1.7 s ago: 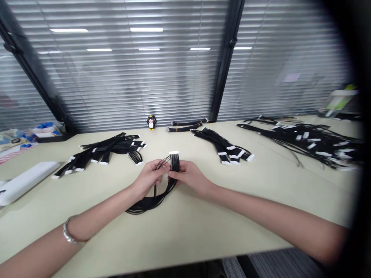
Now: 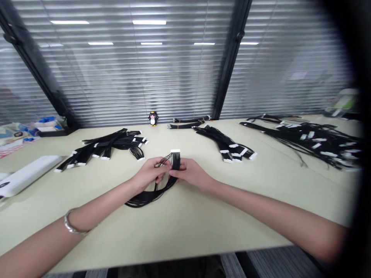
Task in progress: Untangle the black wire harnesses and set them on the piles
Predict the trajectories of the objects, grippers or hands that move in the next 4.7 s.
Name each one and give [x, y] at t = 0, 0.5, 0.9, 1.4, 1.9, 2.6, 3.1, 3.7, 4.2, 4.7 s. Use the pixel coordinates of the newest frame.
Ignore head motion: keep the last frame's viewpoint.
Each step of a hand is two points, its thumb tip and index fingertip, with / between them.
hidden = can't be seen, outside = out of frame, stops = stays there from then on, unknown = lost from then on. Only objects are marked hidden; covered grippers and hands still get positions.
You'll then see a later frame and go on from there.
left hand: [170, 166]/[169, 167] [162, 161]/[161, 156] [171, 165]/[169, 164] [166, 162]/[167, 164] [170, 164]/[171, 162] [168, 162]/[168, 163] [170, 163]/[170, 164] [167, 162]/[164, 165] [172, 164]/[170, 164] [167, 162]/[168, 165]

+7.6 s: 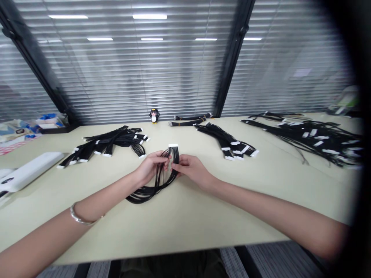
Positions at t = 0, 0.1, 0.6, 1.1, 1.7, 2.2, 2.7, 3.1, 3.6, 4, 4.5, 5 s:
left hand: [169, 160]/[171, 158] [168, 160]/[170, 158] [173, 160]/[171, 160] [168, 165]/[165, 165] [173, 159]/[171, 161] [170, 157]/[169, 158] [172, 160]/[169, 153] [169, 164]/[171, 160] [174, 160]/[170, 161] [172, 161]/[172, 161] [170, 157]/[170, 156] [171, 157]/[170, 159]

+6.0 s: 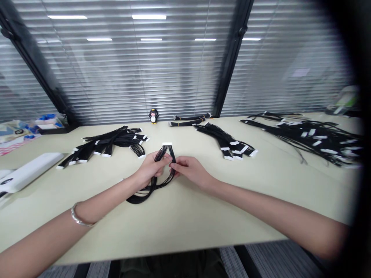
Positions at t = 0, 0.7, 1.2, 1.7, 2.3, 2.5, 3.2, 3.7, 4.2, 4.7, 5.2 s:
left hand: [172, 158]/[169, 159] [168, 159]/[168, 161] [173, 159]/[170, 159] [171, 160]/[168, 161] [167, 158]/[168, 155] [169, 158]/[169, 157] [171, 159]/[170, 159] [165, 159]/[166, 160] [169, 157]/[168, 158] [171, 160]/[169, 161] [167, 160]/[167, 161]

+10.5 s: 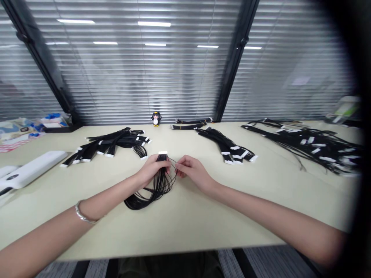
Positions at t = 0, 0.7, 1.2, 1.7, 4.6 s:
black wire harness with white connectors: [154, 196] [152, 194] [151, 199] [148, 191] [187, 177]
left hand: [172, 164]/[172, 165] [168, 157]/[170, 157] [176, 166]/[177, 167] [182, 164]/[181, 169] unknown
right hand: [178, 164]/[179, 167] [173, 171]/[174, 174] [174, 163]/[170, 157] [187, 154]/[186, 156] [185, 126]/[185, 134]

